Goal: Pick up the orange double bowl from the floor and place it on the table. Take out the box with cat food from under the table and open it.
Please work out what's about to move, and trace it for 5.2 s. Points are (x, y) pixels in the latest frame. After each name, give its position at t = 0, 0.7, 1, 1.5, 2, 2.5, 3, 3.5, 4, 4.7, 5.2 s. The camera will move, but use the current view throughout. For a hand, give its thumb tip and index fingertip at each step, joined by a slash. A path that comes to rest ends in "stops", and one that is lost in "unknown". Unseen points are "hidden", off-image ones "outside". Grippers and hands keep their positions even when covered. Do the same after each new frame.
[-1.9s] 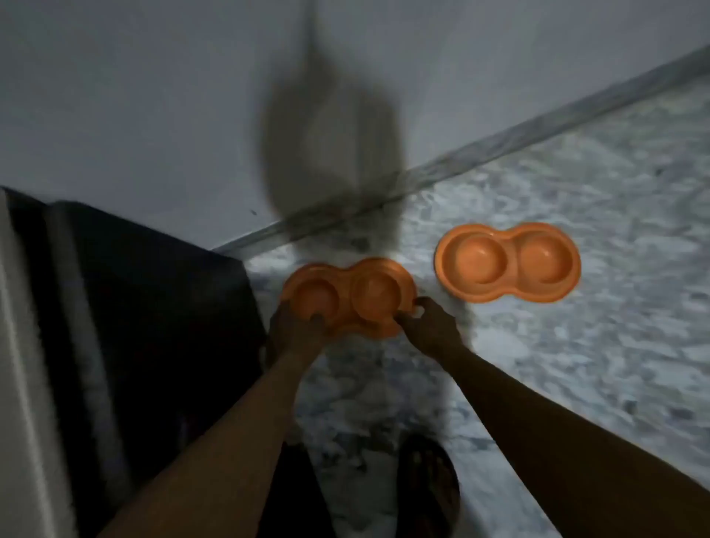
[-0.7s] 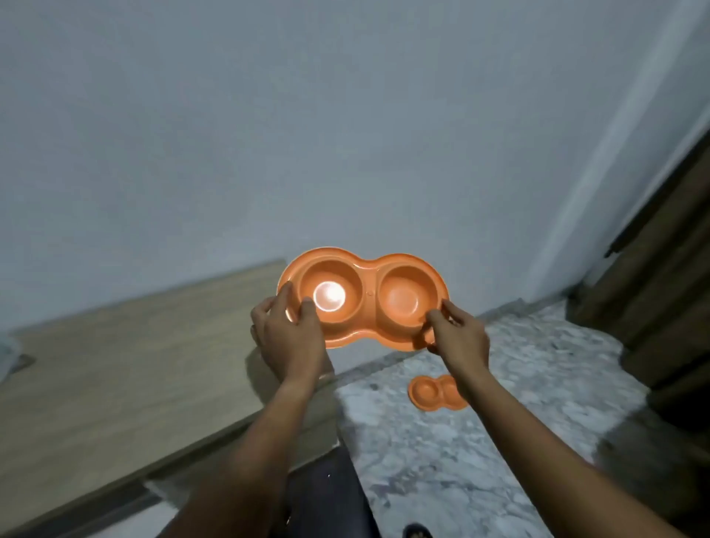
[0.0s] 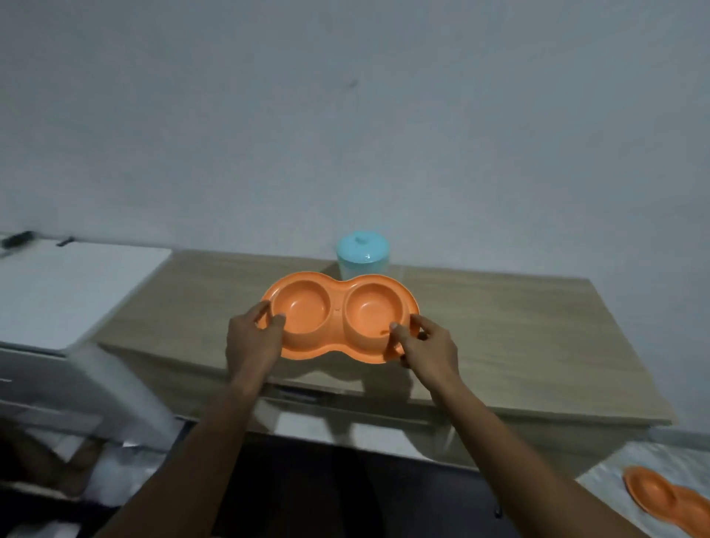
orange double pet bowl: (338, 316) (293, 326) stops
clear plastic cat food box: hidden hidden hidden hidden (283, 412) (201, 391) (181, 295) (204, 293) (202, 290) (207, 279) (188, 269)
clear box lid with blue seal: hidden hidden hidden hidden (297, 403) (229, 373) (206, 293) (228, 294) (227, 294) (231, 285) (205, 292)
left hand: (281, 312)/(269, 300) (244, 319)/(241, 316) (221, 369)/(221, 358) (267, 393)/(269, 396) (261, 412)/(269, 400) (178, 370)/(179, 375) (172, 291)/(179, 290) (197, 292)/(206, 294) (225, 276)/(223, 286) (230, 270)/(222, 272) (177, 279)/(183, 274)
right hand: (390, 319)/(410, 314) (326, 323)/(344, 326) (297, 375)/(295, 380) (323, 401)/(314, 403) (314, 417)/(316, 415) (249, 390)/(252, 380) (218, 291)/(219, 295) (236, 289)/(237, 289) (203, 300)/(204, 309) (213, 288)/(216, 291) (202, 302)/(202, 304)

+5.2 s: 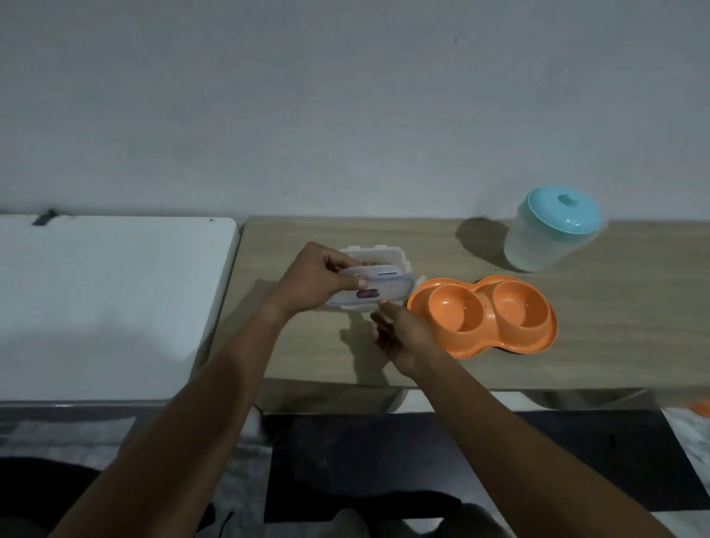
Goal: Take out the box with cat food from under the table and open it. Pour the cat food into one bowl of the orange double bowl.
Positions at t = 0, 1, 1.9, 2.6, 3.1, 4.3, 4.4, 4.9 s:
clear plastic cat food box: (374, 266) (368, 276) (491, 270) (526, 267) (519, 269) (526, 270) stops
clear box lid with blue seal: (369, 288) (355, 344) stops
left hand: (364, 283)/(365, 274) (343, 281)/(334, 268) (452, 270)/(453, 265) (486, 351)/(444, 299) (483, 350)/(445, 304) (472, 350)/(446, 308) (471, 351)/(447, 307) (482, 339)/(449, 310)
right hand: (376, 305)/(372, 307) (394, 329)/(413, 322) (530, 279)/(520, 266) (552, 275)/(567, 238) (532, 281)/(543, 235) (533, 282)/(547, 238) (534, 284)/(546, 242) (530, 286)/(542, 243)

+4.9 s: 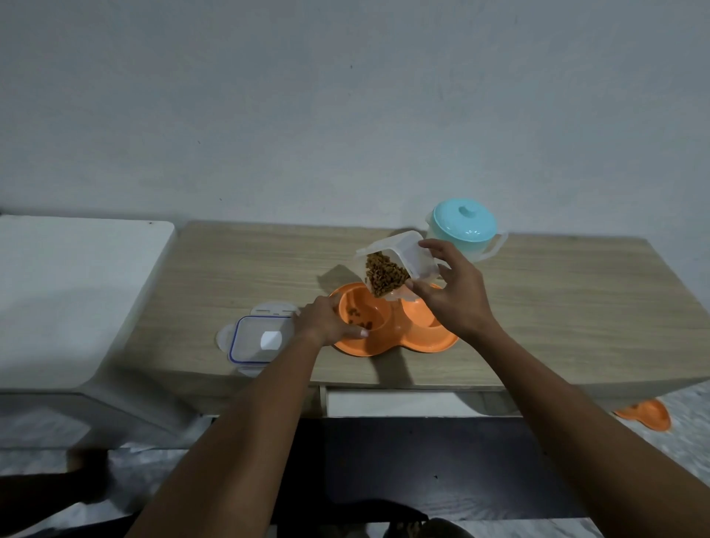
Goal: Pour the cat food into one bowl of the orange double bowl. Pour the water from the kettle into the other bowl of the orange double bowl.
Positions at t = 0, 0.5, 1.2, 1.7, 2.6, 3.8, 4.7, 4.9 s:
clear plastic cat food box: (397, 266) (397, 266) (383, 251) (363, 250) stops
clear pitcher with blue lid: (461, 230) (461, 230) (461, 230) (461, 230) (457, 236) (528, 269) (528, 296) (532, 296)
left hand: (373, 334)/(357, 309) (371, 336)/(356, 306) (372, 334)/(356, 310) (373, 331)/(355, 302) (427, 338)/(381, 290) stops
right hand: (406, 283)/(417, 245) (408, 283)/(420, 247) (409, 253)/(417, 247) (390, 252)/(389, 254) (504, 218)/(503, 226) (553, 241)/(586, 266) (532, 268)/(558, 289) (533, 265)/(560, 282)

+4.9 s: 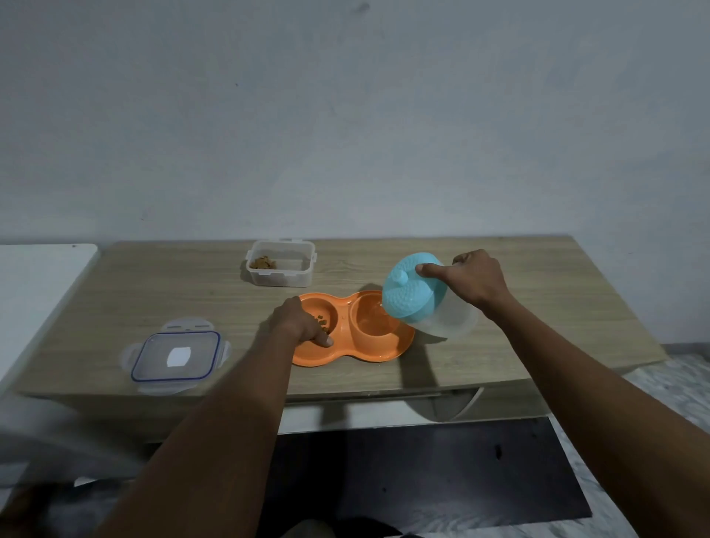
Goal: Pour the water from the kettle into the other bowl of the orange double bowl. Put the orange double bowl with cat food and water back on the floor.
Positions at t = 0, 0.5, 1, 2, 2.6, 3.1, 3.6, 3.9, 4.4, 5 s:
orange double pet bowl: (348, 327) (348, 327) (348, 327) (348, 327) (348, 327) (348, 327) (348, 327) (350, 334) (385, 316) (632, 302)
clear pitcher with blue lid: (427, 295) (434, 293) (435, 293) (435, 291) (429, 271) (380, 241) (374, 242) stops
left hand: (331, 344)/(294, 301) (332, 345)/(295, 301) (331, 344)/(293, 300) (333, 345)/(293, 301) (331, 343)/(294, 301) (337, 343)/(296, 298) (329, 323)/(304, 306) (293, 319)/(292, 322) (328, 305)/(324, 299) (660, 299)/(643, 291)
right hand: (417, 264)/(448, 279) (425, 264)/(459, 282) (428, 265)/(460, 285) (427, 261)/(460, 278) (446, 242)/(477, 266) (400, 222)/(412, 240) (412, 281)/(421, 288) (407, 316)/(404, 326) (452, 311)/(455, 317) outside

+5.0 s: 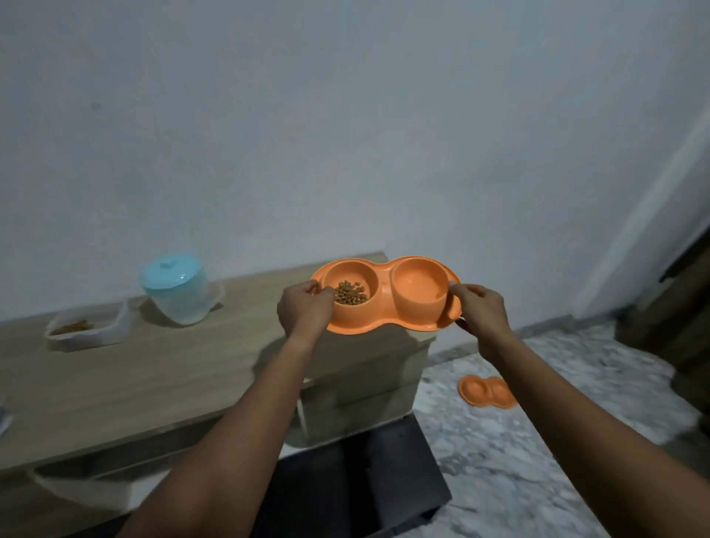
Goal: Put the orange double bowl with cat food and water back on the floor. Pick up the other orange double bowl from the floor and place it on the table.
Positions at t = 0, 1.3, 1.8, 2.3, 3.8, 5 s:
orange double pet bowl: (386, 294) (450, 381) (432, 397) (436, 400) (436, 400) hidden
orange double pet bowl: (489, 390) (489, 390) (489, 390) (491, 383) (473, 285) (132, 359)
left hand: (330, 286)/(328, 283) (433, 390)/(431, 388) (419, 407)/(413, 402) (473, 387)/(462, 381) (431, 294)/(401, 288) (95, 393)/(75, 372)
right hand: (452, 283)/(454, 288) (472, 377)/(470, 375) (453, 392)/(456, 389) (493, 387)/(500, 386) (506, 277)/(503, 271) (183, 348)/(207, 336)

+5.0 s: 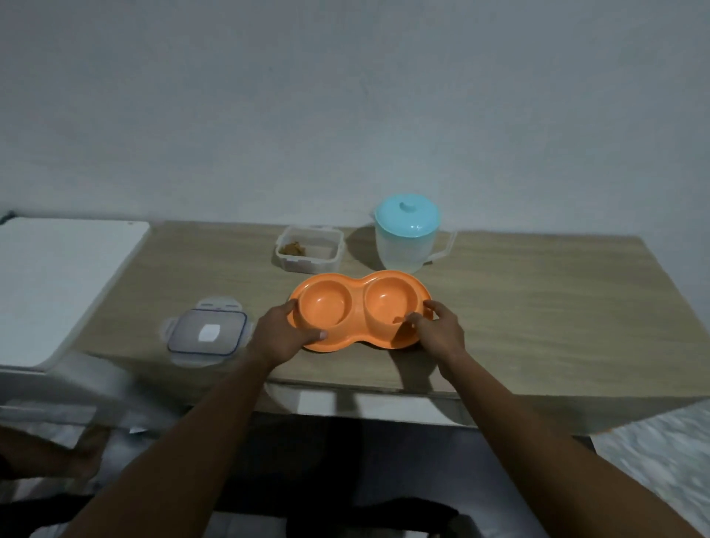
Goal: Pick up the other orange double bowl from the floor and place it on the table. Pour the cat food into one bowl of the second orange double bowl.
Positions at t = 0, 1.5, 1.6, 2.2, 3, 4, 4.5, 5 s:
orange double pet bowl: (359, 310) (341, 315) stops
clear plastic cat food box: (309, 249) (329, 258) (335, 258) (341, 261) stops
left hand: (329, 338)/(304, 305) (301, 337)/(297, 289) stops
right hand: (408, 312)/(424, 301) (348, 253)/(349, 254) (356, 258)/(357, 253) (348, 270)/(360, 243) (343, 273)/(370, 243) (343, 273)/(372, 241) (351, 274)/(375, 241) (343, 272)/(373, 242)

